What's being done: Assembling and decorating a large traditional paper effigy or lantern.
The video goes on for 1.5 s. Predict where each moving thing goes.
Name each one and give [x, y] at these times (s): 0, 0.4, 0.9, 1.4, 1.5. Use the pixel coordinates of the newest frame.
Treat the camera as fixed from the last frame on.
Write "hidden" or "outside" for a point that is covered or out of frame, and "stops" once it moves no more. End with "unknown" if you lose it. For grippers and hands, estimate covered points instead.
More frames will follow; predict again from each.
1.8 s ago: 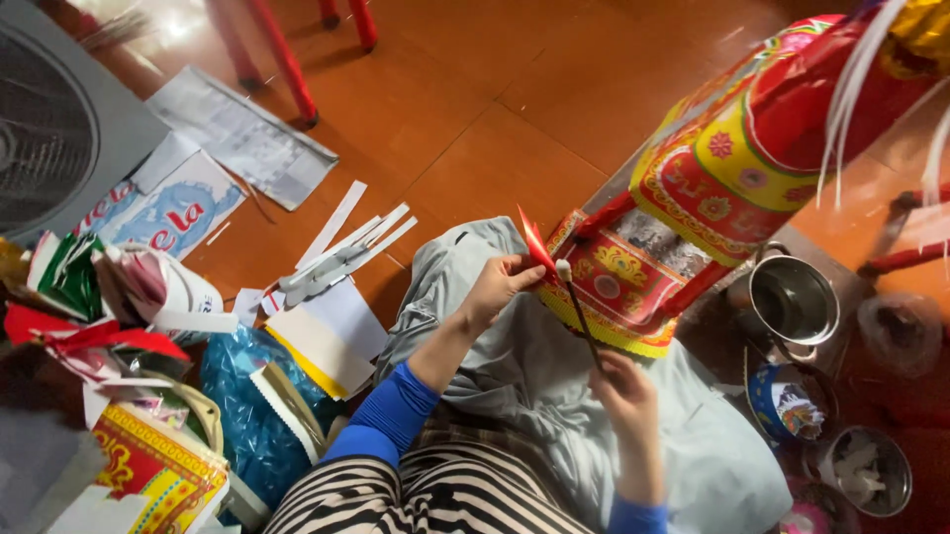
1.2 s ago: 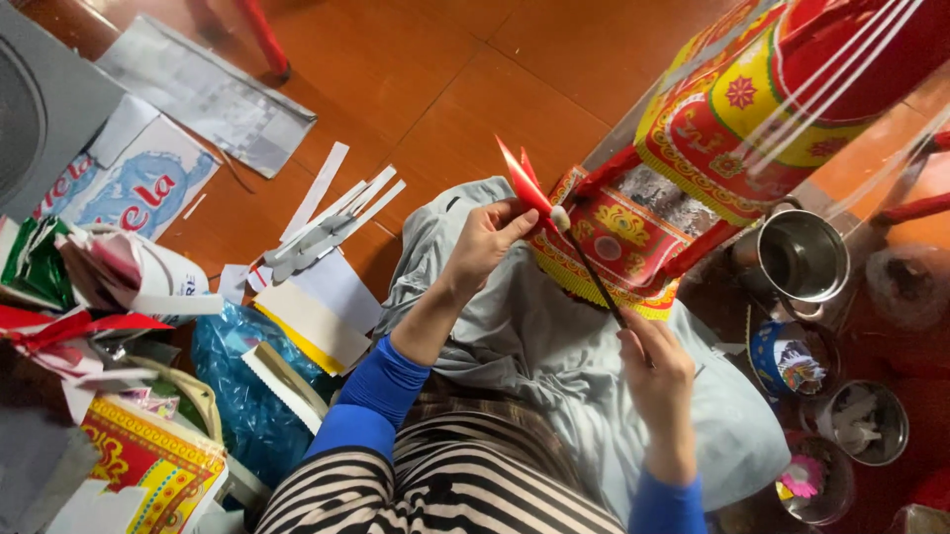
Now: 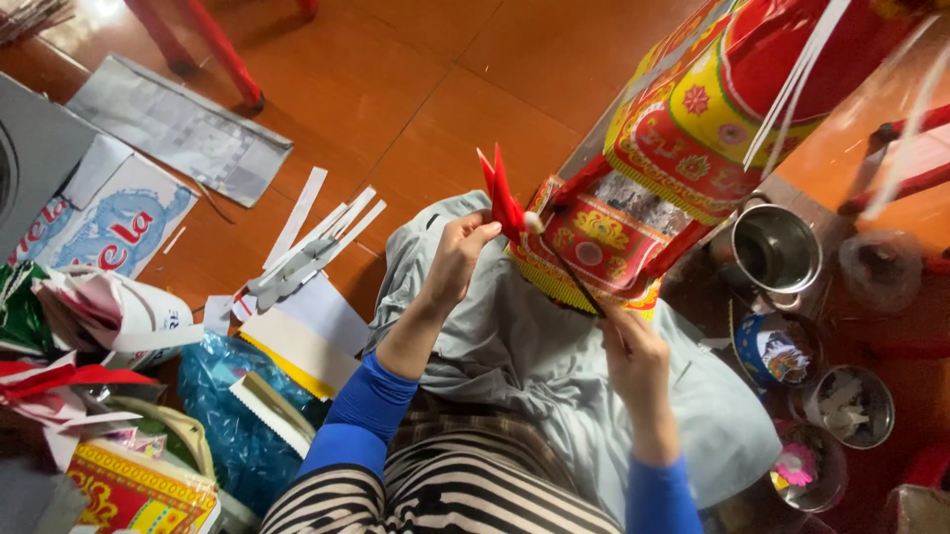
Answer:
glue applicator stick with white tip: [567, 268] [573, 258] [565, 257] [553, 268] [596, 286]

